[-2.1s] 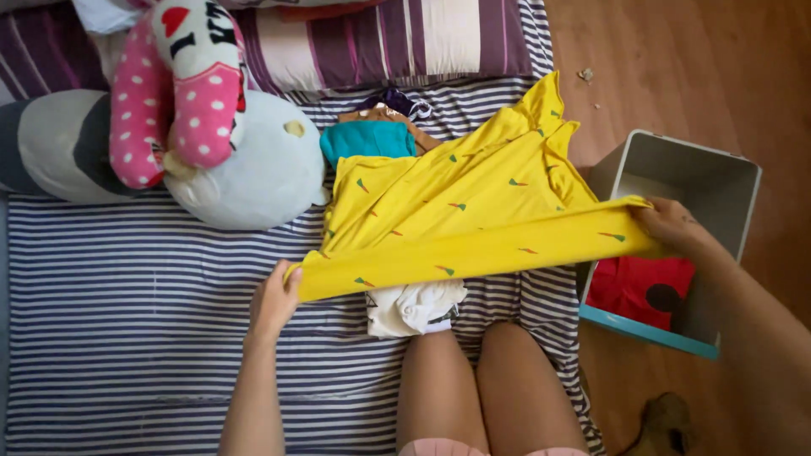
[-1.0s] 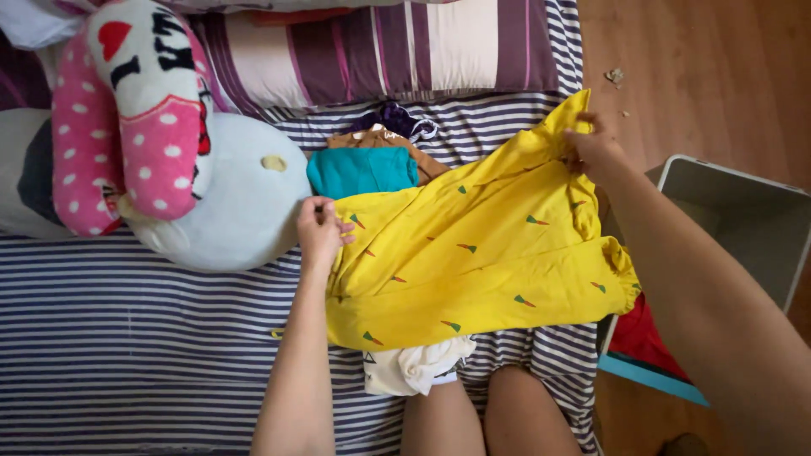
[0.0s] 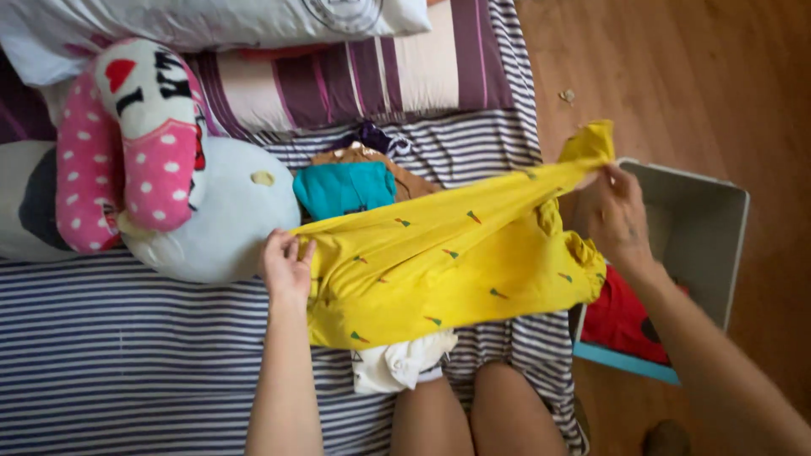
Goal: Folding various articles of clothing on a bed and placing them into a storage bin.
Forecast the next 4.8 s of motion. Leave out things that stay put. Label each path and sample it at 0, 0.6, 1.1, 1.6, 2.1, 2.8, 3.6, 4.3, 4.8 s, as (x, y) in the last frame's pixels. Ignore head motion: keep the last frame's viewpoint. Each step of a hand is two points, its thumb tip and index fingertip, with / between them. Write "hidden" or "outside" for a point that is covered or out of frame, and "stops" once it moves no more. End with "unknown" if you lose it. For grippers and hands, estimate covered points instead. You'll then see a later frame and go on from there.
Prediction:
yellow carrot-print garment: (450, 260) (442, 279) (447, 280) (445, 291) (452, 285) (344, 306) (364, 288) (449, 293) (435, 289)
left hand: (284, 236)/(279, 232) (310, 284)/(315, 280) (304, 295)/(302, 287) (321, 328)/(299, 281) (364, 310)/(351, 280) (246, 332)/(283, 294) (300, 305)/(295, 305) (367, 286)/(349, 289) (341, 260)/(341, 266)
right hand: (594, 204)/(599, 168) (561, 254)/(569, 243) (642, 234)/(649, 247) (594, 276)/(610, 278) (594, 276)/(590, 277) (311, 374)/(297, 341) (414, 262)/(425, 260) (531, 263)/(532, 266) (519, 235)/(527, 239)

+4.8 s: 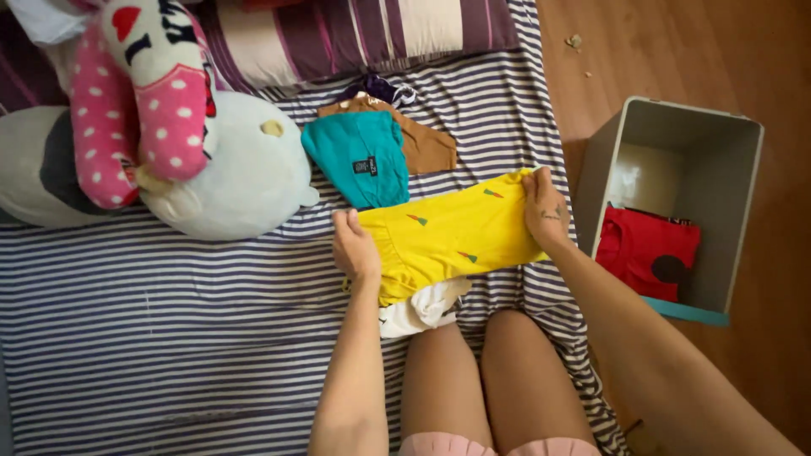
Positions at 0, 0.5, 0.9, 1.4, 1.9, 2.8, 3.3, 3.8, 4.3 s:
yellow carrot-print garment: (446, 236) (445, 238) (442, 232) (445, 232) (436, 235) (377, 253) (385, 249) (480, 148) (497, 225)
left hand: (351, 210)/(351, 217) (419, 243)/(414, 222) (424, 244)/(412, 214) (427, 241)/(413, 210) (445, 252)/(440, 221) (361, 249)/(339, 247) (364, 221)/(360, 183) (443, 159)/(450, 160) (468, 248)/(453, 242)
right hand: (529, 178)/(537, 182) (466, 243)/(468, 237) (453, 246)/(449, 237) (582, 132)/(588, 144) (502, 224)/(527, 217) (415, 274)/(430, 250) (408, 255)/(411, 245) (539, 203)/(543, 190) (543, 240)/(551, 234)

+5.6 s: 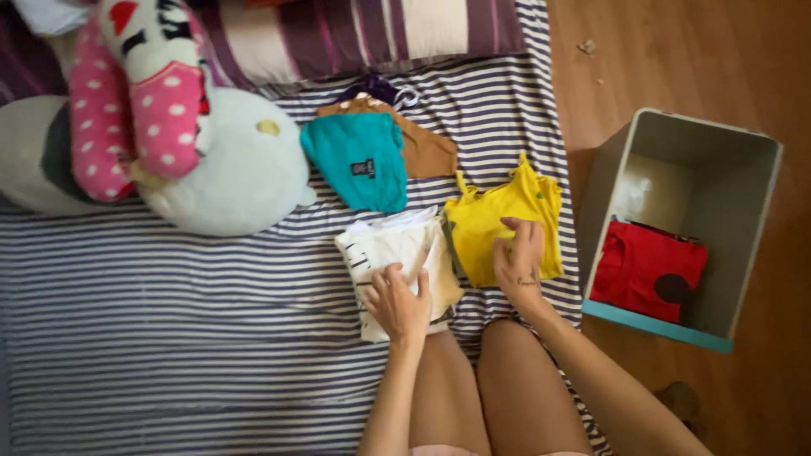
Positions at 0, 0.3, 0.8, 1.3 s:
left hand: (423, 272)/(399, 267) (430, 271)/(427, 273) (359, 203)/(358, 205) (353, 189)/(357, 195)
right hand: (504, 239)/(509, 218) (459, 252)/(456, 233) (458, 243)/(457, 224) (468, 240)/(465, 232)

